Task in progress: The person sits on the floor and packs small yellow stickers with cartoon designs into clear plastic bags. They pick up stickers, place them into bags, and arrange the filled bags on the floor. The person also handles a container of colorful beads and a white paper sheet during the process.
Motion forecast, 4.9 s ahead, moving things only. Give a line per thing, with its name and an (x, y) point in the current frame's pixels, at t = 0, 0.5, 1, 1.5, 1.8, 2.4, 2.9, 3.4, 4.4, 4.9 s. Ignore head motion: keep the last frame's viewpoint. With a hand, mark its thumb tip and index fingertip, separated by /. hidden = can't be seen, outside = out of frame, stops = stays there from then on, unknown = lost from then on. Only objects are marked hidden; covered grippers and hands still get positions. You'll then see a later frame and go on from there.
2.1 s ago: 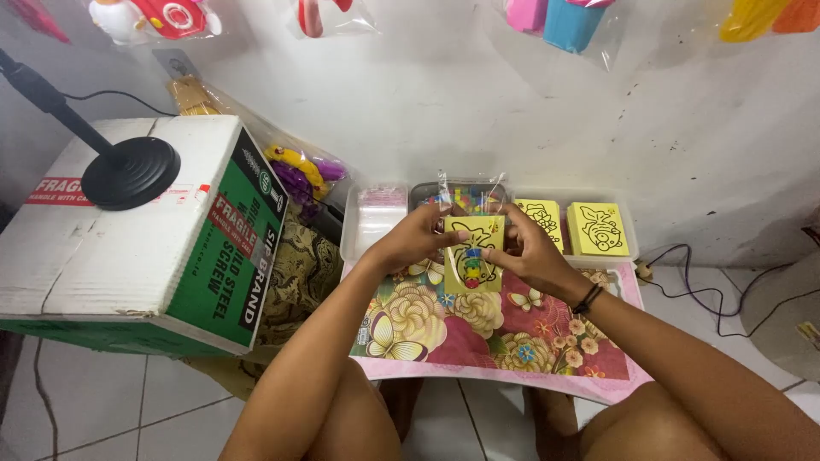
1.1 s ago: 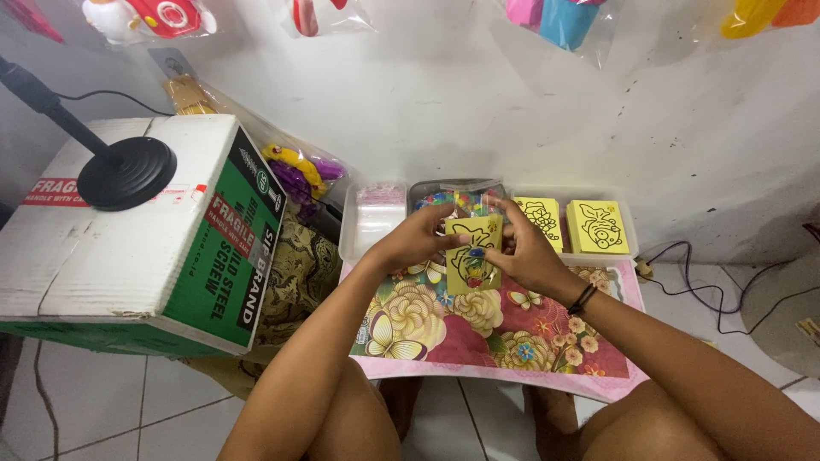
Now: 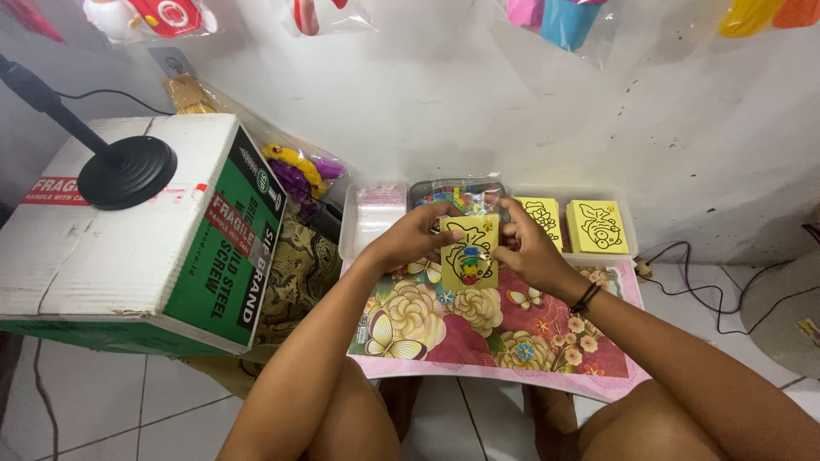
bagged yellow fish sticker with beads: (469, 252) (469, 247) (468, 231) (468, 230) (469, 231) (468, 244) (468, 248) (471, 262) (474, 253) (480, 249)
left hand: (459, 233)/(462, 222) (455, 227)/(457, 215) (455, 214)/(451, 200) (455, 215)/(452, 200) (455, 216)/(452, 197) (456, 225)/(455, 210) (456, 228)/(457, 213) (451, 223)/(450, 221) (446, 213)/(436, 200) (448, 224)/(452, 209)
right hand: (497, 254)/(490, 199) (496, 249)/(488, 193) (487, 264)/(488, 192) (488, 263)/(490, 185) (492, 264)/(490, 192) (496, 247)/(492, 187) (495, 239)/(506, 175) (506, 234)/(520, 171) (510, 227)/(515, 180) (512, 224)/(502, 207)

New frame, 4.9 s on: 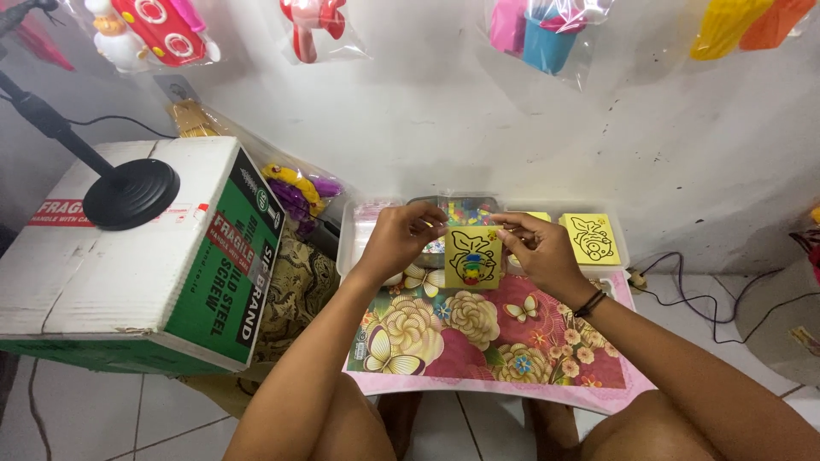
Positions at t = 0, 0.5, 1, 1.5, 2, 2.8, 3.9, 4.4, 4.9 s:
bagged yellow fish sticker with beads: (473, 257) (466, 256) (465, 255) (464, 260) (472, 263) (474, 261) (477, 250) (475, 263) (522, 256)
left hand: (441, 234)/(445, 220) (439, 226)/(446, 225) (437, 228)/(440, 232) (430, 231)/(432, 231) (429, 221)/(426, 231) (448, 233)/(460, 205) (449, 226)/(461, 203) (454, 235)/(465, 210) (466, 248)/(478, 236)
right hand: (503, 233)/(494, 217) (501, 240)/(492, 228) (500, 241)/(493, 233) (497, 242)/(495, 240) (505, 237)/(500, 235) (507, 229)/(501, 226) (502, 248)/(509, 199) (503, 247)/(500, 240) (552, 239)/(551, 232)

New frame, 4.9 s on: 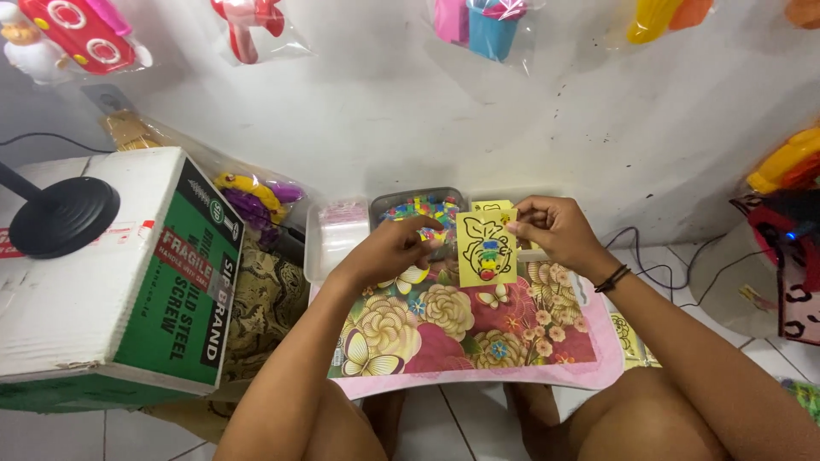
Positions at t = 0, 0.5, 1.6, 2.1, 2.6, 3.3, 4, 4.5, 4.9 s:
bagged yellow fish sticker with beads: (487, 247) (501, 274) (777, 384) (770, 429) outside outside outside outside outside
left hand: (431, 244)/(442, 231) (446, 248)/(447, 261) (425, 277)/(425, 273) (368, 270)/(370, 262) (323, 254)/(322, 252) (301, 254)/(302, 253) stops
right hand: (514, 228)/(512, 221) (523, 242)/(520, 240) (782, 368)/(786, 366) (774, 416)/(779, 422) (734, 459)/outside outside outside outside outside

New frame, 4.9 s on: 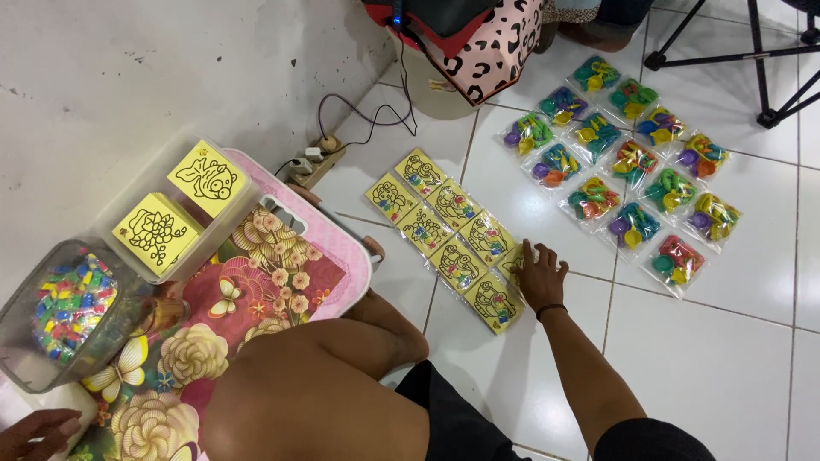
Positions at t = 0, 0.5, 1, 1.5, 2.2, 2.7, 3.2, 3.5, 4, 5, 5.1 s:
bagged yellow cartoon sticker with beads: (495, 301) (482, 294) (478, 302) (479, 307) (481, 300) (482, 297) (485, 295) (484, 299) (527, 365) hidden hidden
left hand: (75, 422)/(80, 416) (74, 424)/(80, 411) (71, 439)/(84, 417) (69, 440)/(80, 424) (84, 427)/(94, 414) (89, 427)/(100, 414) (84, 429)/(100, 417) (70, 441)/(88, 423) (20, 421)/(36, 411) (85, 404)/(76, 390) (88, 405)/(80, 394)
right hand: (514, 268)/(527, 242) (483, 308)/(484, 296) (489, 303)/(484, 296) (493, 307)/(489, 303) (490, 307)/(488, 298) (485, 311)/(485, 293) (482, 310)/(479, 283) (484, 310)/(482, 281) (430, 239)/(424, 214) (214, 311)/(213, 304) (206, 307)/(210, 302)

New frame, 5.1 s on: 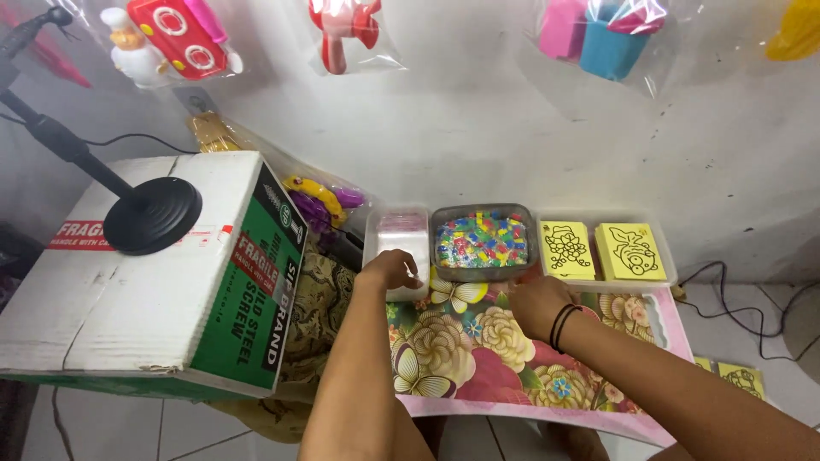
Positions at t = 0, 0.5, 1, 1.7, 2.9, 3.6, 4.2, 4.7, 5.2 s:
empty clear plastic bag: hidden (403, 261) (512, 266) (553, 278) (541, 314) (547, 307) (532, 299) (539, 296) (539, 309)
left hand: (418, 287)/(414, 274) (407, 247)/(412, 247) (506, 245)/(526, 244) (543, 240)/(530, 212) (540, 293)/(523, 299) (525, 296)/(520, 292) (522, 299)/(515, 298) (518, 294)/(512, 296) (530, 301)/(523, 297)
right hand: (532, 309)/(534, 308) (518, 315)/(521, 315) (535, 282)/(525, 250) (599, 268)/(589, 262) (591, 270)/(574, 270) (583, 261)/(574, 269) (566, 285)/(545, 280) (563, 274)/(546, 267) (555, 312)/(531, 292)

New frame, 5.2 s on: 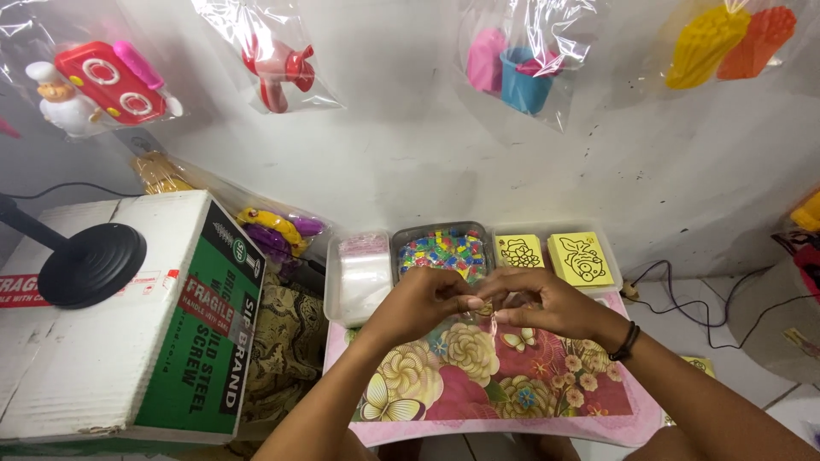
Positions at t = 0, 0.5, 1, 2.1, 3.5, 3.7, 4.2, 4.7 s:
empty clear plastic bag: (484, 314) (482, 298) (481, 301) (490, 296) (483, 290) (482, 290) (475, 289) (475, 289)
yellow sticker card with white printed back: hidden hidden hidden (575, 251) (566, 190) (547, 213) (541, 232) (531, 242)
left hand: (475, 307)/(469, 304) (482, 298)/(474, 298) (472, 314)/(470, 302) (470, 297)/(465, 293) (458, 298)/(455, 291) (459, 295)/(454, 291) (448, 291)/(443, 289) (447, 290)/(441, 289)
right hand: (500, 315)/(477, 298) (499, 311)/(481, 287) (508, 293)/(493, 294) (561, 272)/(573, 275) (599, 202)/(602, 169) (574, 225)/(581, 200) (574, 234)/(581, 211) (566, 232)/(559, 214)

